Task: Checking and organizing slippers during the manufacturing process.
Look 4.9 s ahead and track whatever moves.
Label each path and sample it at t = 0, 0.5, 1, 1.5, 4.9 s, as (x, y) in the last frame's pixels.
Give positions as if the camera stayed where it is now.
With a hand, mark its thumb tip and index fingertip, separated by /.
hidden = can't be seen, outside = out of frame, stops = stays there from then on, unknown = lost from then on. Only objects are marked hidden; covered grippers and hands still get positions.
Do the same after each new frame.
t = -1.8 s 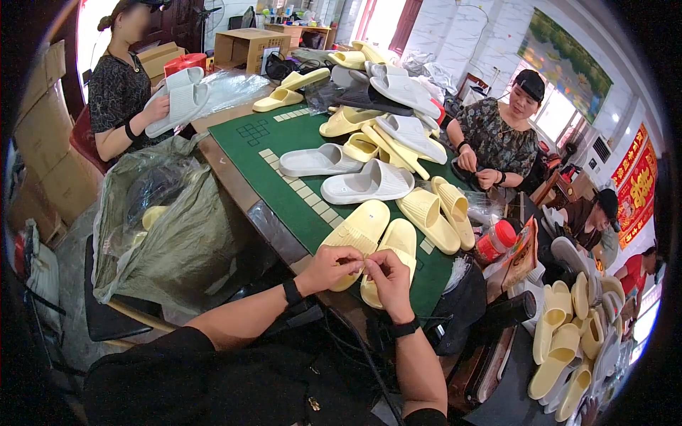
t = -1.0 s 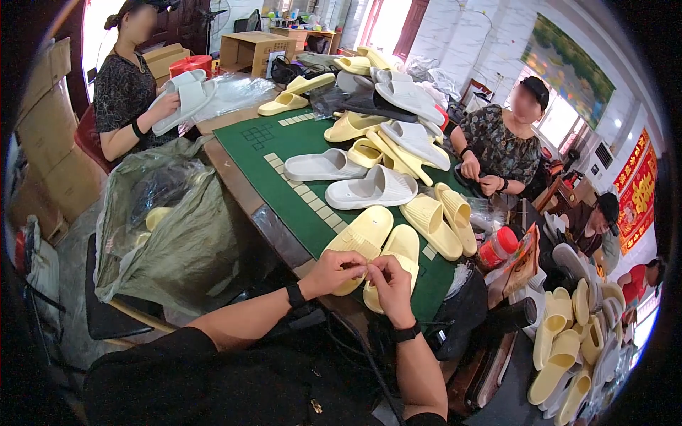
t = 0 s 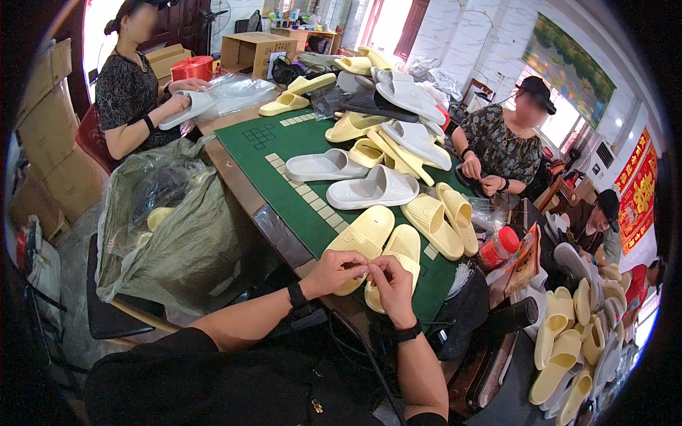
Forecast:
pair of yellow slippers: (376, 247) (376, 247) (376, 247) (375, 283) (207, 101)
left hand: (365, 268)/(367, 266) (359, 250)/(361, 251) (378, 218)/(382, 214) (393, 301)/(389, 284) (94, 364)/(109, 345)
right hand: (371, 266)/(371, 266) (387, 261)/(386, 256) (403, 275)/(396, 280) (533, 313)/(514, 320) (365, 331)/(369, 361)

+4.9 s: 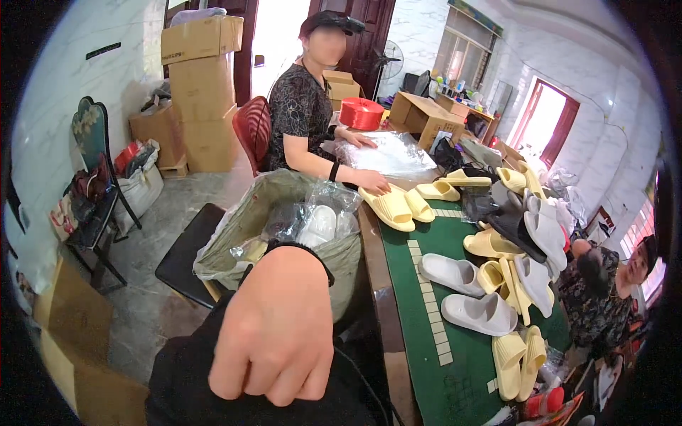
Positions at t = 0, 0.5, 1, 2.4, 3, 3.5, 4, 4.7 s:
yellow slipper: hidden hidden hidden hidden hidden hidden (453, 349) (440, 363)
yellow slipper: hidden hidden hidden hidden hidden hidden (503, 391) (452, 392)
left hand: (216, 386)/(235, 374) (222, 312)/(237, 351) (298, 371)/(307, 373) (364, 381)/(374, 380) (383, 392)/(392, 393) (370, 390)/(384, 392) (379, 374)/(393, 372) (415, 373)/(439, 351)
right hand: outside (294, 378)/(280, 394) (338, 399)/(327, 410) (599, 311)/(608, 286) (642, 285)/(644, 264) unknown

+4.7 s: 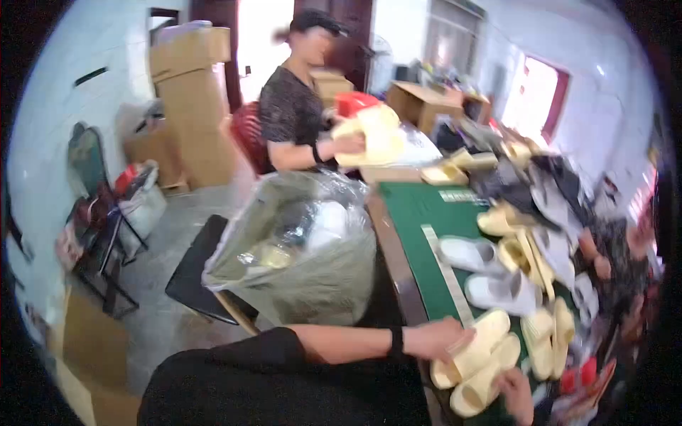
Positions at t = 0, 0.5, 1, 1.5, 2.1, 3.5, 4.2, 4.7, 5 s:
yellow slipper: (471, 347) (484, 339) stops
left hand: (446, 362)/(468, 335) (478, 361)/(504, 327) (491, 362)/(484, 361) (488, 343)/(487, 350) (479, 331)/(479, 336) (446, 327)/(443, 336) (445, 331)/(442, 336) (442, 353)/(442, 344) (434, 357)/(434, 351)
right hand: (498, 374)/(497, 374) (529, 367)/(530, 367) (520, 366)/(516, 365) (504, 370)/(507, 366) (551, 352)/(552, 349) (576, 330)/(575, 333) (541, 337)/(542, 340) (509, 352)/(510, 354) (502, 355)/(503, 356)

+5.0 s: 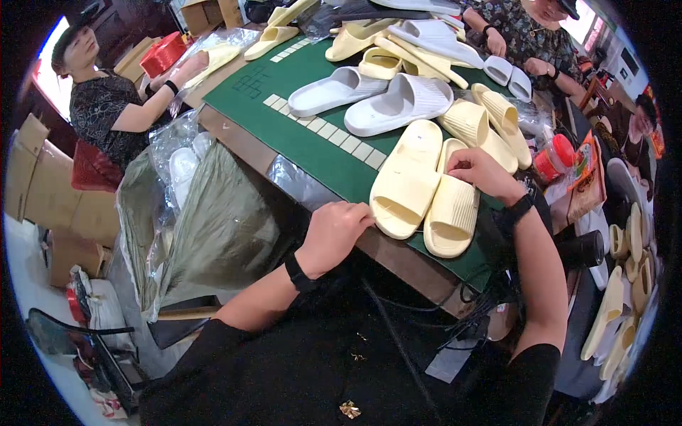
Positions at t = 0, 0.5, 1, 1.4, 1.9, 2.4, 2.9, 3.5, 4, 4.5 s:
thin plastic loop fastener: hidden (397, 216) hidden hidden hidden (413, 206) (421, 202) (430, 197) stops
left hand: (370, 221)/(365, 215) (388, 221)/(390, 214) (408, 247)/(421, 242) (410, 258)/(442, 259) (427, 255)/(434, 251) (405, 202)/(408, 196) (410, 183)/(413, 168) (420, 206)/(420, 204) (417, 203)/(417, 200) (419, 209)/(417, 205)
right hand: (450, 176)/(451, 176) (456, 177)/(458, 177) (449, 178)/(448, 178) (446, 180)/(444, 181) (453, 170)/(452, 169) (420, 213)/(417, 209) (448, 189)/(443, 191) (459, 190)/(438, 189) (457, 188)/(447, 177) (451, 190)/(446, 186)

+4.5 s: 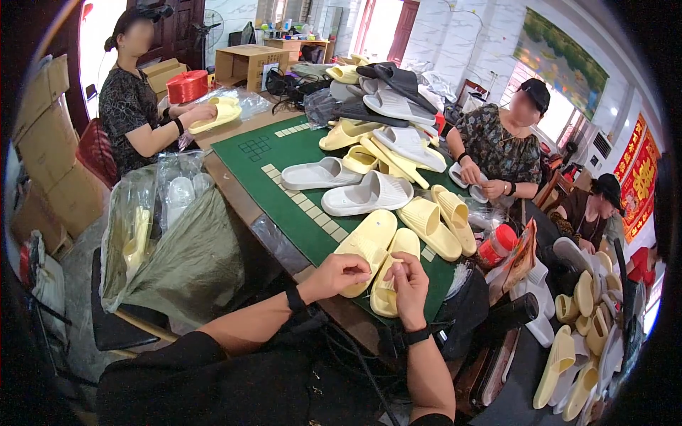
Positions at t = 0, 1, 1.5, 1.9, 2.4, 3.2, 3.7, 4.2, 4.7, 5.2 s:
left hand: (368, 276)/(367, 273) (365, 277)/(368, 277) (366, 278)/(367, 278) (365, 276)/(366, 276) (365, 278)/(367, 278) (373, 277)/(372, 276) (372, 274)/(372, 275) (371, 275)/(371, 276) (362, 253)/(367, 227) (182, 132)/(163, 110)
right hand: (396, 263)/(393, 260) (380, 273)/(381, 269) (376, 276)/(377, 272) (375, 275)/(377, 273) (373, 277)/(376, 274) (382, 271)/(385, 273) (385, 270)/(388, 272) (384, 271)/(386, 271) (396, 266)/(397, 269) (396, 268)/(396, 271)

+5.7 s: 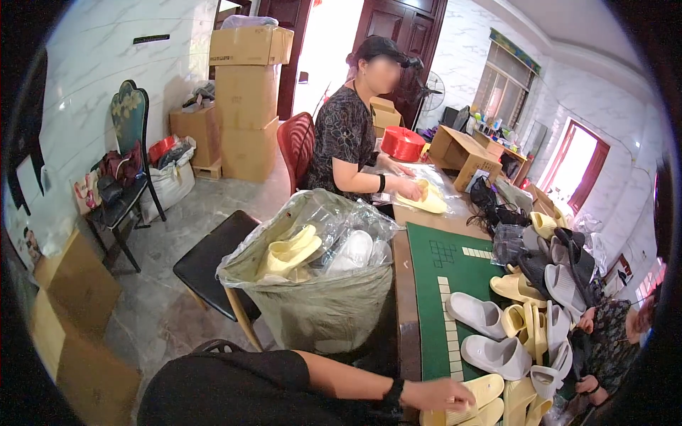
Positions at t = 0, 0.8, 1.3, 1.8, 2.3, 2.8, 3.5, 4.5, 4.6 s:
left hand: (464, 407)/(468, 404) outside/(463, 425) (459, 425)/(462, 423) stops

